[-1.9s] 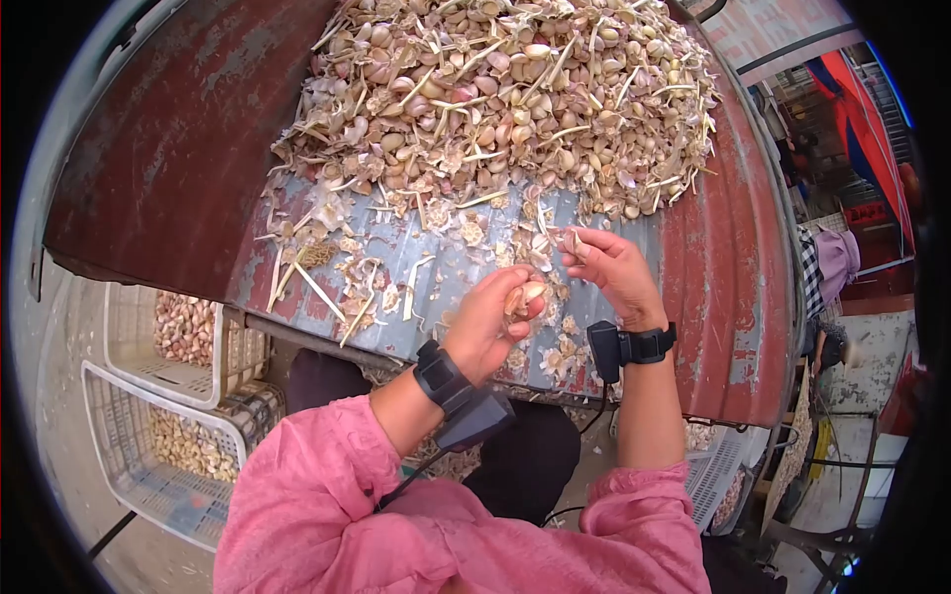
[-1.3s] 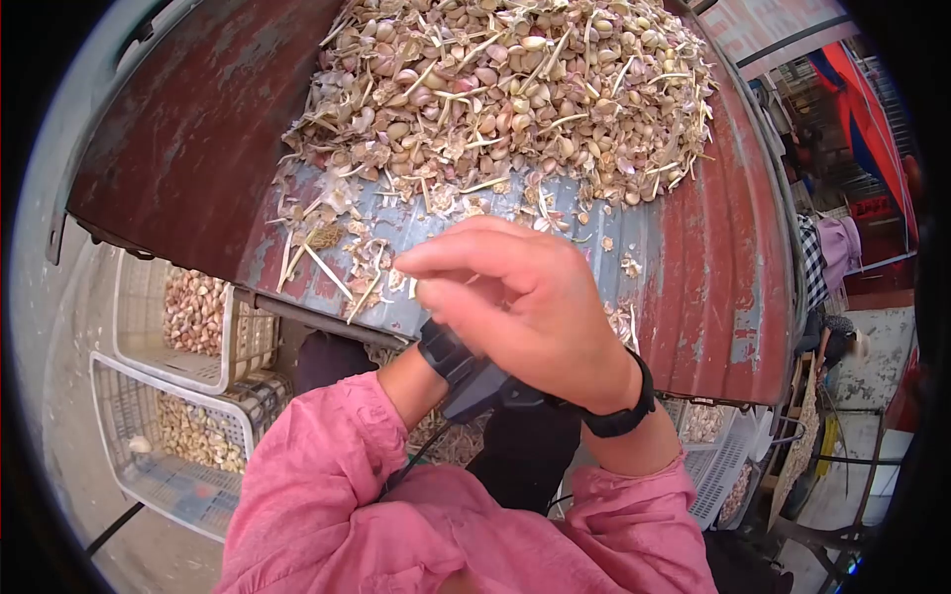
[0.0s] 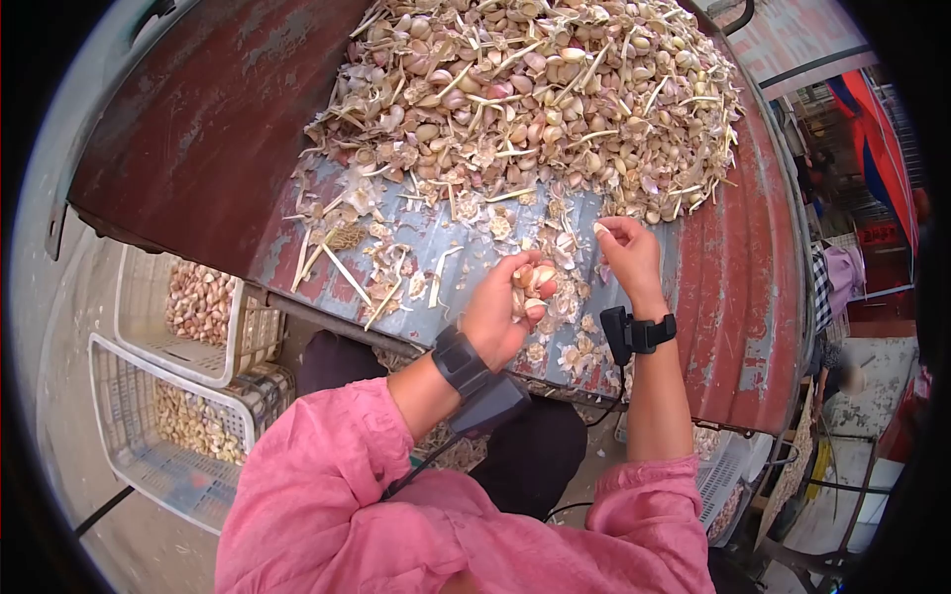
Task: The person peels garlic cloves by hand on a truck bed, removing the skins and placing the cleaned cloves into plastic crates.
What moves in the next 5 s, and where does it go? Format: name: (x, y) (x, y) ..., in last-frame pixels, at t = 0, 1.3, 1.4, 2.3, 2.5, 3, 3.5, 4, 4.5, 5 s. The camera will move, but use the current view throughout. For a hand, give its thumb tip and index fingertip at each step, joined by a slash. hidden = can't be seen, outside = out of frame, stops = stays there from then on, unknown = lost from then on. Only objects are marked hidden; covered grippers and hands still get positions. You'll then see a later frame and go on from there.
garlic clove with papery skin: (600, 230) (581, 391) (559, 435) (506, 588) (492, 577) (495, 585) hidden hidden hidden hidden
slender garlic clove: hidden hidden hidden hidden hidden hidden hidden hidden (611, 270) (601, 302)
left hand: (520, 256)/(534, 256) (121, 325)/(166, 317) (133, 331)/(173, 314) (497, 593)/(504, 578) (485, 585)/(497, 569) (492, 591)/(501, 583) (502, 481)/(517, 484) (553, 286)/(564, 281) (556, 273)/(569, 274) (558, 277)/(580, 285)
right hand: (591, 235)/(590, 226) (582, 395)/(586, 377) (562, 442)/(570, 421) (524, 592)/(514, 586) (553, 578)/(544, 550) (524, 532)/(516, 536) (553, 518)/(556, 499) (643, 214)/(640, 214) (601, 269)/(602, 253) (592, 306)/(599, 274)

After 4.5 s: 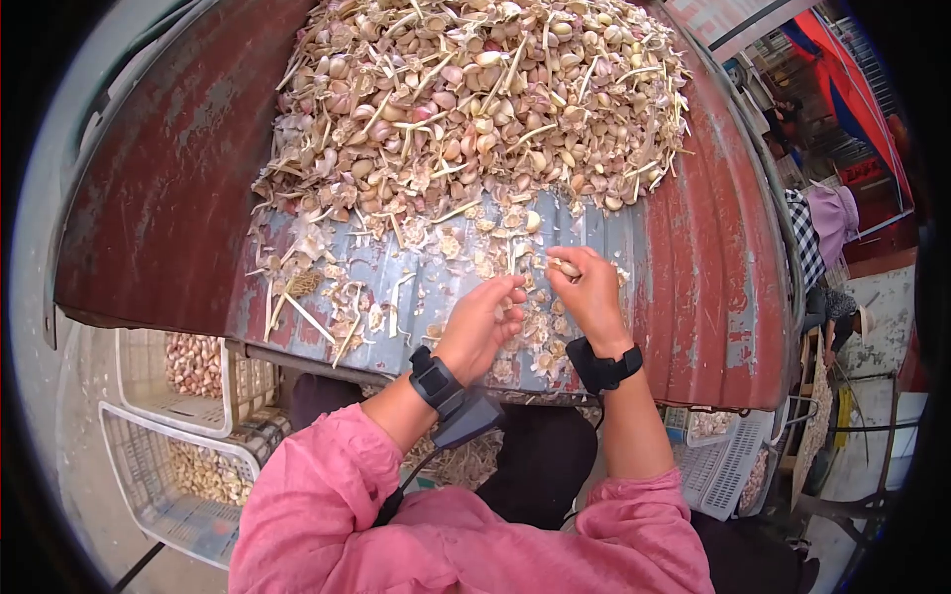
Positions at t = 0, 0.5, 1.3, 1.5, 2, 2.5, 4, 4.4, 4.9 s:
slender garlic clove: (566, 269) (550, 306) (541, 266) (524, 288) (511, 291) hidden (473, 300) (466, 286) (440, 264)
plump pale garlic clove: (532, 221) (532, 221) (532, 221) (532, 221) (532, 221) (530, 242) (463, 334) (463, 325) (441, 306)
left hand: (506, 284)/(522, 281) (509, 287)/(534, 291) (491, 276)/(506, 272) (518, 288)/(530, 289) (509, 278)/(528, 285) outside (464, 288)/(481, 281) (459, 274)/(469, 268) (435, 254)/(444, 249)
right hand: (555, 270)/(554, 254) (543, 312)/(543, 279) (542, 280)/(537, 269) (544, 300)/(538, 281) (578, 293)/(574, 279) (531, 240)/(534, 234) (538, 275)/(538, 253) (544, 305)/(545, 301) (554, 319)/(552, 313)

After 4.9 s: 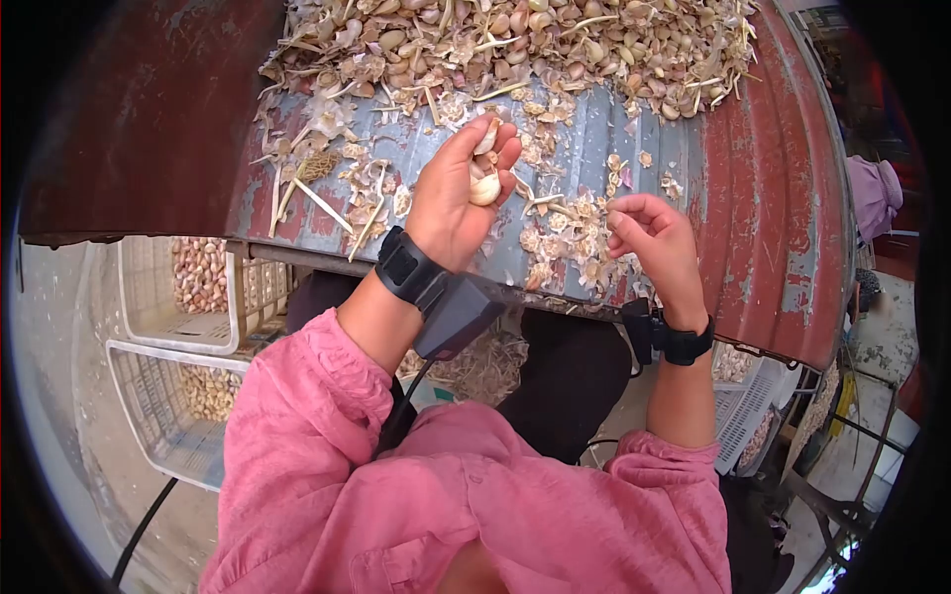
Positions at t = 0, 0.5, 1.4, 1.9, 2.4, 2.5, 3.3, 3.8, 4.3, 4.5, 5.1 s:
slender garlic clove: (486, 138) (488, 145) (501, 161) (504, 159) (514, 169) (529, 170) (521, 169) (519, 170) (505, 164) (502, 153) hidden
plump pale garlic clove: (484, 187) (487, 194) (498, 205) (505, 204) (513, 211) (521, 215) (519, 216) (510, 217) (494, 216) (496, 205) (519, 211)
pinkish garlic clove: hidden hidden hidden (583, 81) (596, 141) (577, 161) (514, 203) (329, 342) (172, 490) hidden hidden
left hand: (482, 126)/(491, 123) (484, 130)/(495, 126) (497, 139)/(513, 139) (499, 142)/(515, 140) (504, 152)/(525, 150) (504, 154)/(531, 148) (507, 155)/(531, 150) (512, 154)/(538, 149) (504, 145)/(523, 142) (494, 139)/(508, 136) (528, 145)/(547, 143)
right hand: (615, 218)/(611, 211) (542, 292)/(541, 279) (596, 160)/(595, 138) (586, 86)/(581, 75) (598, 142)/(591, 134) (591, 147)/(578, 134) (590, 140)/(591, 134) (528, 200)/(509, 183) (354, 175)/(351, 105) (606, 68)/(599, 59) (582, 144)/(579, 117)

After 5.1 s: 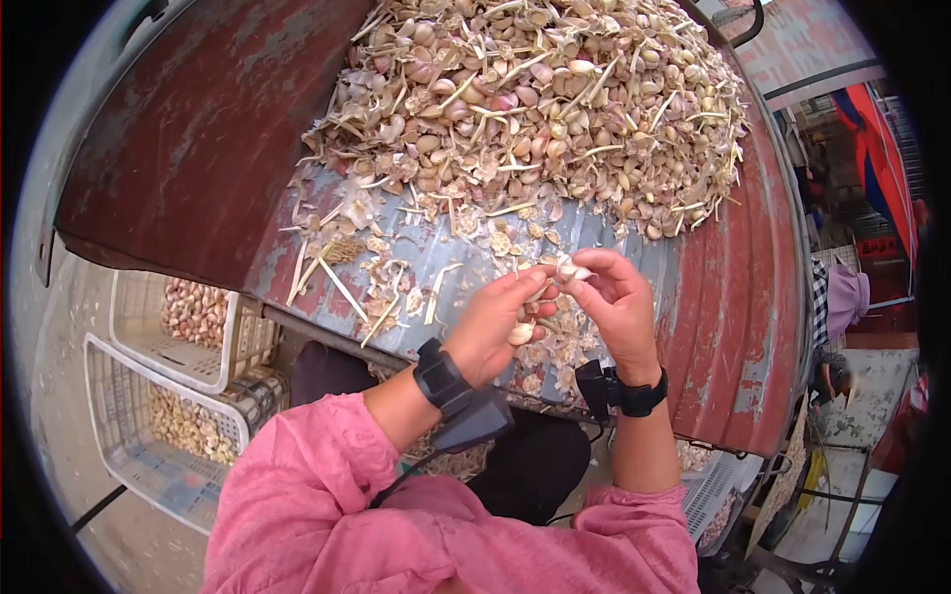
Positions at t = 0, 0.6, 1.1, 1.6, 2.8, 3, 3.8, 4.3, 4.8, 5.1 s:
plump pale garlic clove: (520, 333) (505, 313) (510, 315) (512, 319) (528, 331) (531, 335) (551, 354) (550, 349) hidden hidden
large cream garlic clove: (571, 270) (618, 309) hidden hidden (584, 274) (581, 294) (575, 311) (576, 301) (625, 569) outside
left hand: (534, 274)/(548, 272) (513, 255)/(522, 253) (515, 257)/(524, 256) (521, 260)/(533, 260) (552, 278)/(558, 269) (571, 289)/(574, 277) (576, 307)/(583, 295) (571, 297)/(581, 292) outside outside
right hand: (578, 281)/(579, 258) (609, 318)/(612, 304) (695, 583)/(718, 565) outside/(706, 590) (591, 285)/(609, 252) (586, 307)/(601, 281) (599, 305)/(574, 320) (618, 298)/(586, 324) (653, 304)/(617, 320) (649, 307)/(613, 320)

